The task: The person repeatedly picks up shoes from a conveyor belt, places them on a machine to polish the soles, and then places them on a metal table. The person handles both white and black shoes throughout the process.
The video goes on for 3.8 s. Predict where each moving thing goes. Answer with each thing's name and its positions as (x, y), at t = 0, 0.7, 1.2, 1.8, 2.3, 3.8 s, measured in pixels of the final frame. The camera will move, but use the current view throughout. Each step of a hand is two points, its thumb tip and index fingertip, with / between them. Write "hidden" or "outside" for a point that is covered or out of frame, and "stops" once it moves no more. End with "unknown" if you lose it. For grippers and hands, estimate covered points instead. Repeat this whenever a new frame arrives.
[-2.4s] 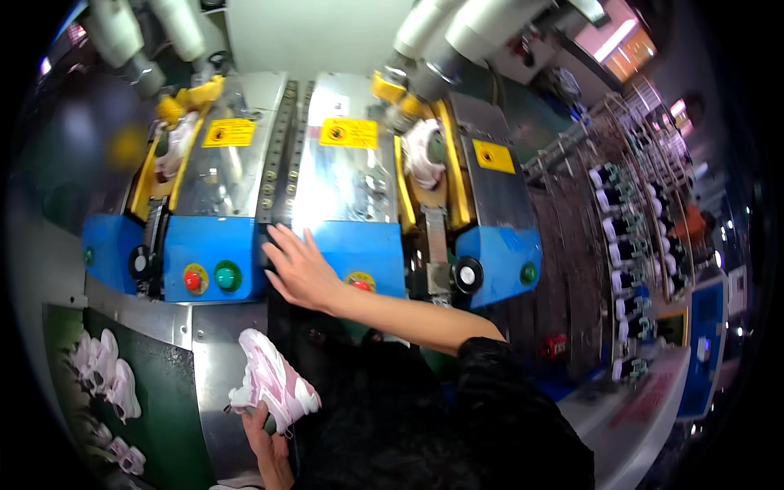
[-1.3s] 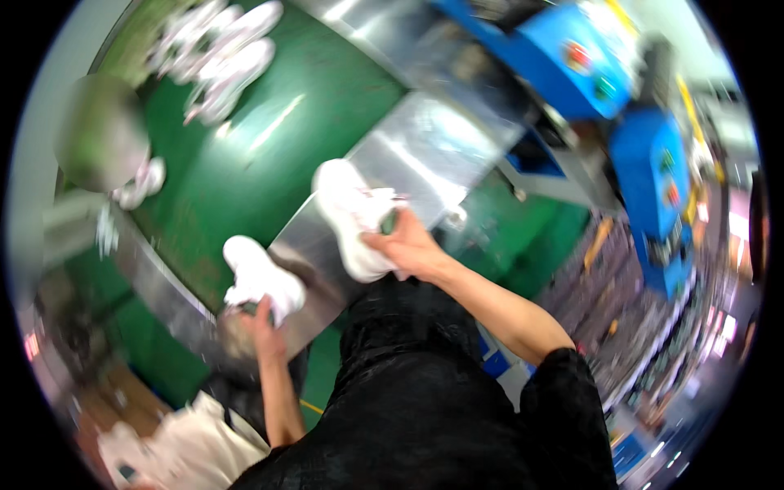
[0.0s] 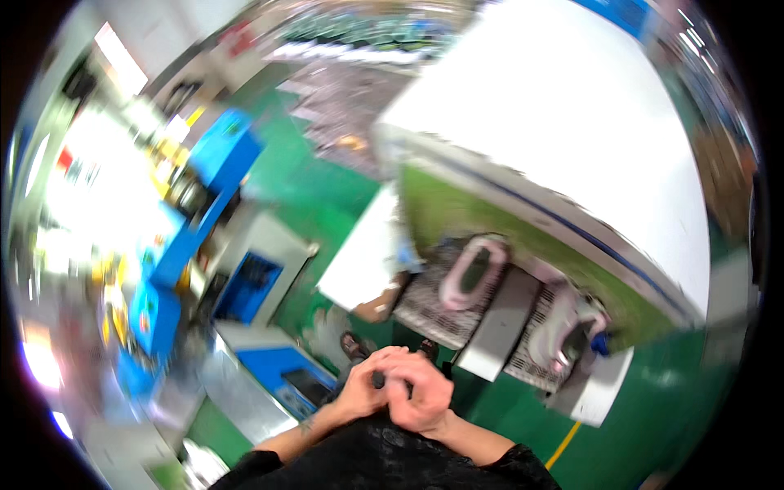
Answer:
white and pink sneaker: (139, 331) (139, 331) (139, 331) (139, 331) (124, 265) (201, 347)
white and pink sneaker: (207, 446) (207, 446) (226, 440) (155, 364) (151, 288) (119, 261)
left hand: (403, 379)/(403, 348) (296, 459)/(294, 467) (304, 458)/(304, 466) (183, 379)/(186, 368) (134, 267)/(126, 276) (225, 345)/(220, 355)
right hand: (395, 374)/(392, 369) (204, 422)/(188, 419) (227, 431)/(217, 417) (183, 371)/(174, 349) (153, 285)/(160, 276) (179, 278)/(160, 267)

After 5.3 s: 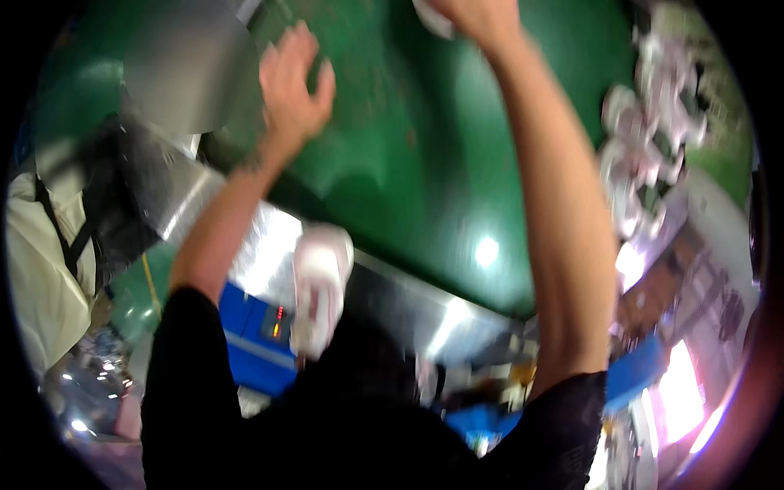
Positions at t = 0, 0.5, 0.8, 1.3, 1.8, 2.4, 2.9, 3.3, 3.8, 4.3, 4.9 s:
white and pink sneaker: (320, 289) (320, 289) (320, 289) (320, 289) (320, 289) (320, 289) (320, 289) (320, 289) (320, 289) (346, 272) (229, 478)
white and pink sneaker: (499, 466) (499, 466) (499, 466) (499, 466) (490, 467) (427, 426) (478, 432) (485, 436) (449, 384) (481, 393) outside
white and pink sneaker: (435, 15) (485, 393) (508, 444) (413, 460) (410, 456) (494, 429) (502, 452) (502, 452) hidden hidden hidden
left hand: (327, 68)/(317, 41) (459, 333)/(481, 259) (500, 479)/(528, 439) (469, 457)/(488, 440) (490, 453)/(497, 447) (416, 447)/(418, 427) (473, 428)/(482, 405) (463, 438)/(477, 412) (412, 375)/(408, 347) (324, 302)/(321, 249) outside/(253, 483)
right hand: outside (469, 441)/(486, 413) (471, 477)/(499, 457) (395, 475)/(399, 471) (398, 471)/(397, 465) (497, 432)/(498, 437) (504, 449)/(511, 453) (495, 438)/(505, 441) (453, 424)/(471, 402) (438, 392)/(447, 360) (182, 485)/(188, 479)

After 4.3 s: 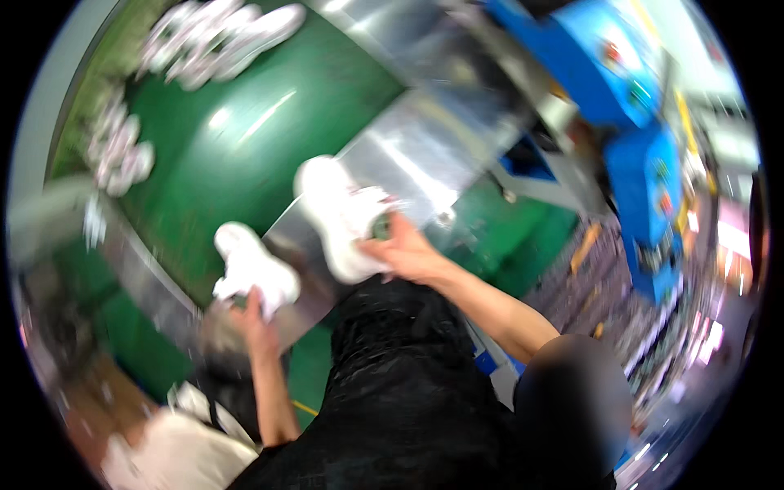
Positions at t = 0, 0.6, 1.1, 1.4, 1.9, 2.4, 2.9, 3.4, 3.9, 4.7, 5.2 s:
white and pink sneaker: (255, 269) (476, 461) (483, 478) hidden hidden hidden hidden hidden hidden hidden hidden
white and pink sneaker: (343, 218) outside outside outside hidden hidden hidden hidden hidden hidden hidden
white and pink sneaker: (260, 39) (260, 39) (260, 39) (260, 39) (260, 39) (270, 162) (417, 343) (396, 346) (353, 354) (404, 359) (386, 364)
left hand: (260, 292)/(236, 278) (472, 477)/(488, 450) (476, 479)/(493, 470) (478, 468)/(499, 462) (189, 243)/(172, 241) (182, 252)/(169, 249) (375, 426)/(409, 359) (393, 456)/(338, 400) (338, 453)/(301, 404) (410, 460)/(384, 419) (384, 448)/(357, 419)
right hand: (362, 250)/(375, 215) outside outside (511, 477)/(518, 477) (282, 262)/(265, 183) (235, 209)/(250, 155) (485, 442)/(522, 448) (449, 393)/(442, 359) (403, 423)/(398, 406) (439, 423)/(433, 400) (437, 429)/(425, 396)

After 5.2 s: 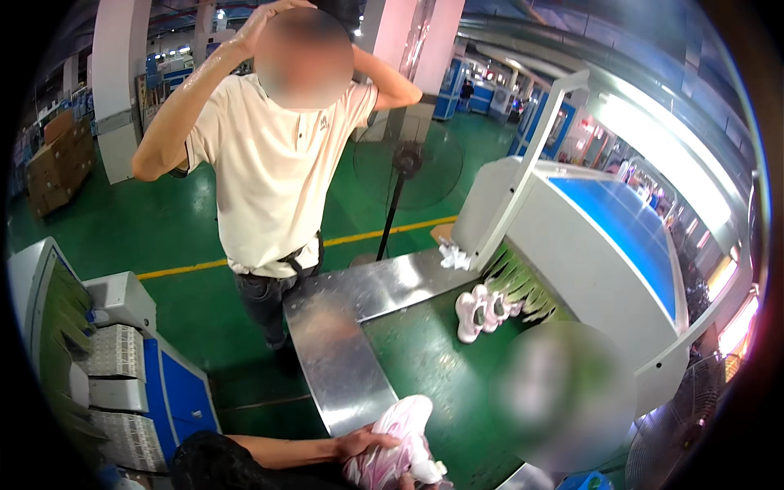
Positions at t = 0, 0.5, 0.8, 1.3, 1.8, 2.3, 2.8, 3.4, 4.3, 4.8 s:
white and pink sneaker: hidden hidden outside outside outside (526, 428) (470, 474) outside (419, 408) (419, 408)
white and pink sneaker: (392, 447) (402, 442) (424, 474) outside outside outside outside stops
white and pink sneaker: (468, 317) (468, 317) (468, 317) (468, 317) (468, 317) (468, 317) (468, 317) (468, 317) (447, 295) (467, 449)
left hand: (400, 442)/(415, 427) (396, 441)/(406, 440) (430, 481)/(444, 478) outside outside (534, 420)/(532, 418) (447, 483)/(466, 465) (413, 486)/(416, 474) (400, 323)/(403, 313) (456, 363)/(459, 352)
right hand: (404, 475)/(421, 467) (399, 478)/(424, 469) outside outside outside outside outside outside (441, 301)/(457, 300) (491, 441)/(490, 443)

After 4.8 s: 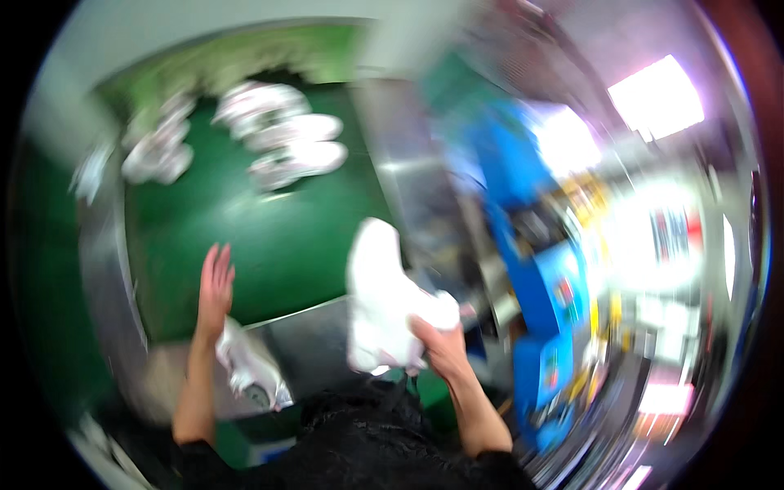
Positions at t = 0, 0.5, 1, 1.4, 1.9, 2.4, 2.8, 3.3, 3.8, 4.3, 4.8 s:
white and pink sneaker: (251, 367) (251, 367) (251, 367) (251, 367) (251, 367) (251, 367) (251, 367) (251, 367) (230, 337) outside hidden
white and pink sneaker: (591, 362) (591, 362) (581, 316) (600, 348) (464, 369) (503, 336) (476, 345) (380, 337) (365, 336) hidden hidden
white and pink sneaker: (390, 304) (540, 381) (558, 414) (572, 392) (581, 314) (603, 316) stops
left hand: (238, 289)/(226, 250) (527, 377)/(525, 353) (576, 318)/(579, 302) (594, 344)/(591, 326) (451, 388)/(435, 378) (492, 335)/(481, 321) (470, 356)/(451, 335) (386, 371)/(346, 362) (243, 352)/(227, 326) outside unknown
right hand: (404, 323)/(404, 305) (533, 394)/(532, 383) (551, 434)/(550, 427) (570, 404)/(567, 398) (583, 311)/(591, 313) (577, 309)/(589, 302) (513, 332)/(522, 320) (466, 361)/(465, 330) (386, 353)/(398, 325) unknown

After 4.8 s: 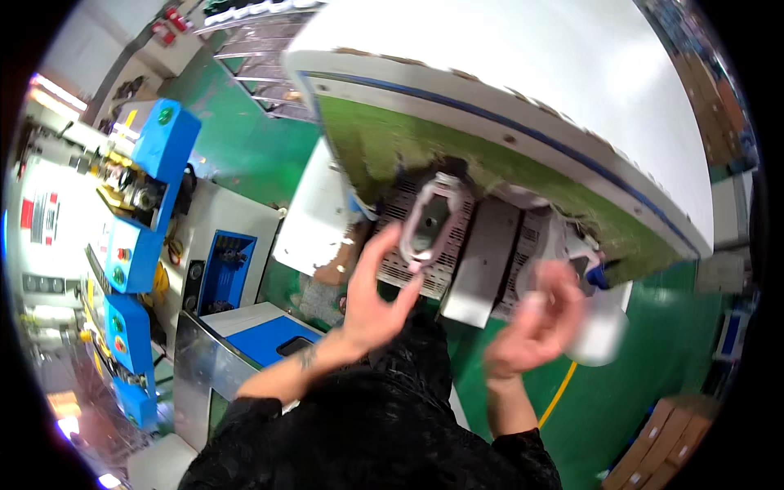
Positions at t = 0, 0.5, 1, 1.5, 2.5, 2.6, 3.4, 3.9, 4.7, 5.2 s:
white and pink sneaker: hidden hidden hidden hidden (121, 345) (124, 345) (188, 404) (189, 367) (251, 408) (251, 411)
white and pink sneaker: (180, 428) (180, 428) (212, 417) (197, 426) (130, 356) (132, 357) (128, 337) (124, 339) (124, 339) hidden
left hand: (416, 284)/(396, 236) (231, 432)/(225, 429) (284, 438)/(285, 442) (241, 433)/(242, 421) (126, 340)/(125, 346) (126, 337)/(124, 342) (199, 412)/(201, 414) (200, 364)/(200, 369) (253, 398)/(265, 406) (277, 432)/(282, 439)
right hand: (525, 299)/(559, 275) (159, 480)/(155, 476) (206, 417)/(206, 427) (198, 419)/(194, 420) (137, 355)/(134, 342) (138, 355)/(135, 341) (127, 342)/(122, 334) (139, 355)/(127, 353) (174, 355)/(175, 354) (255, 454)/(254, 455)

